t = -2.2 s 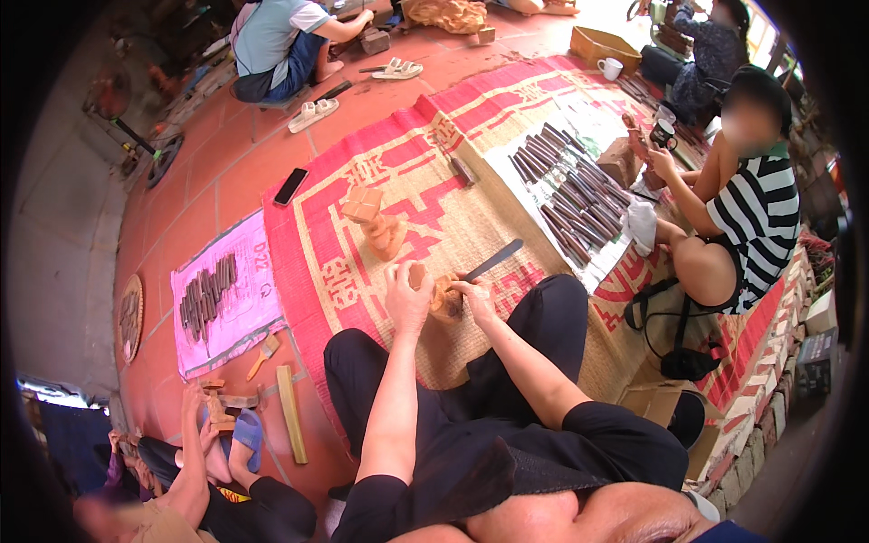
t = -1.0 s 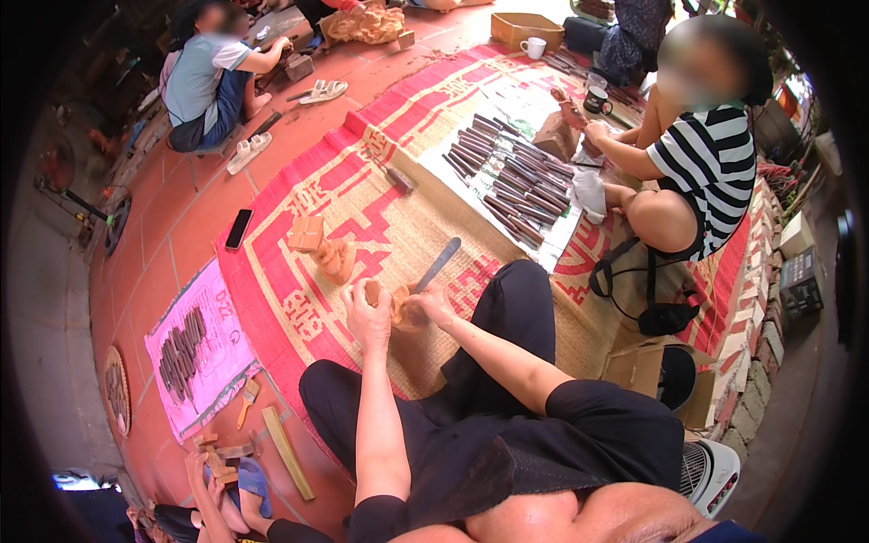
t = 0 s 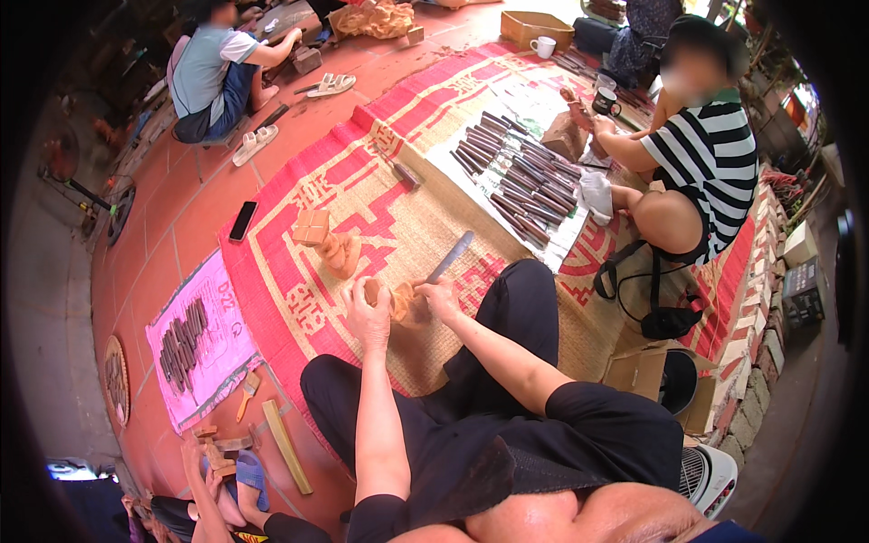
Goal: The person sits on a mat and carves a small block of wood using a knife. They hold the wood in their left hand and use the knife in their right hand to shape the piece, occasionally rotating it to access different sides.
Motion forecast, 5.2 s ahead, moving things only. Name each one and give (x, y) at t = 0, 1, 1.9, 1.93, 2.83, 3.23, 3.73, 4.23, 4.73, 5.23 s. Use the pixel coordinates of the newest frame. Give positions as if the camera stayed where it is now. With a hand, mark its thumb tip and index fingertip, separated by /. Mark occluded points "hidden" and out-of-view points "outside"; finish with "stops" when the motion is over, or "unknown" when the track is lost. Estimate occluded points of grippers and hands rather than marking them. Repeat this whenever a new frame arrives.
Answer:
long dark steel carving knife: (447, 262) (438, 264) (436, 246) (437, 247) (441, 243) (442, 246) (445, 246) (444, 247) stops

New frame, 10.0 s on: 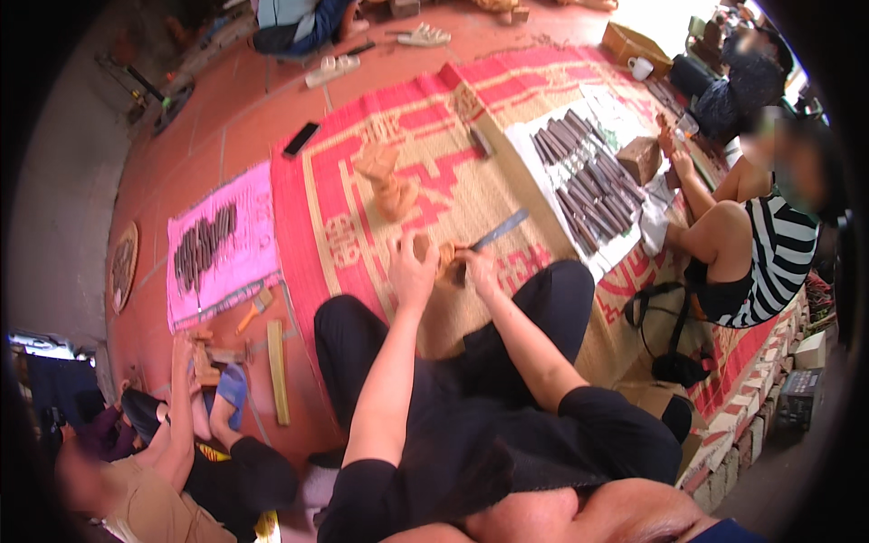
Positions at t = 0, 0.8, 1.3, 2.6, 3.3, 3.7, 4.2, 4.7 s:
long dark steel carving knife: (493, 235) (489, 239) (494, 237) (493, 239) (501, 234) (500, 230) (510, 232) (504, 236)

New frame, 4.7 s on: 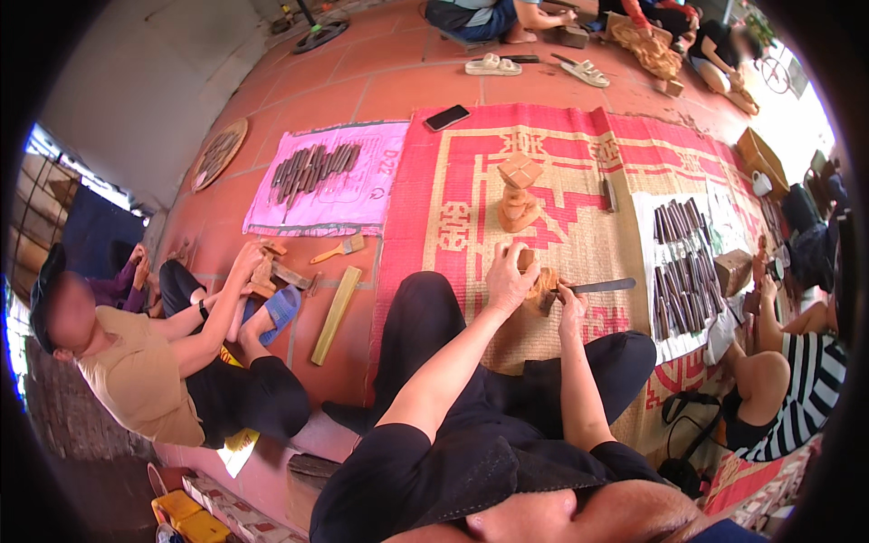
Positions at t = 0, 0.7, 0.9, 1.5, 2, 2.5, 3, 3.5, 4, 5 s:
long dark steel carving knife: (596, 288) (590, 285) (591, 286) (588, 284) (595, 297) (599, 306) (588, 309) (582, 303) (584, 299) (573, 291)
partly carved wooden figurine with dark patch: (539, 282) (537, 282) (539, 282) (536, 282) (538, 282) (522, 285) (505, 281) (508, 283) (508, 276) (523, 286)
left hand: (536, 263)/(524, 249) (531, 264)/(518, 248) (531, 264)/(519, 249) (532, 263)/(518, 247) (534, 269)/(518, 246) (522, 270)/(506, 250) (501, 260)/(482, 243) (503, 264)/(483, 249) (500, 249)/(483, 238) (529, 269)/(514, 251)
right hand: (561, 285)/(561, 280) (557, 286)/(557, 281) (557, 285)/(558, 280) (559, 284)/(558, 279) (566, 292)/(564, 290) (567, 304)/(565, 303) (557, 306)/(554, 303) (547, 305)/(547, 302) (548, 302)/(549, 301) (537, 293)/(536, 295)

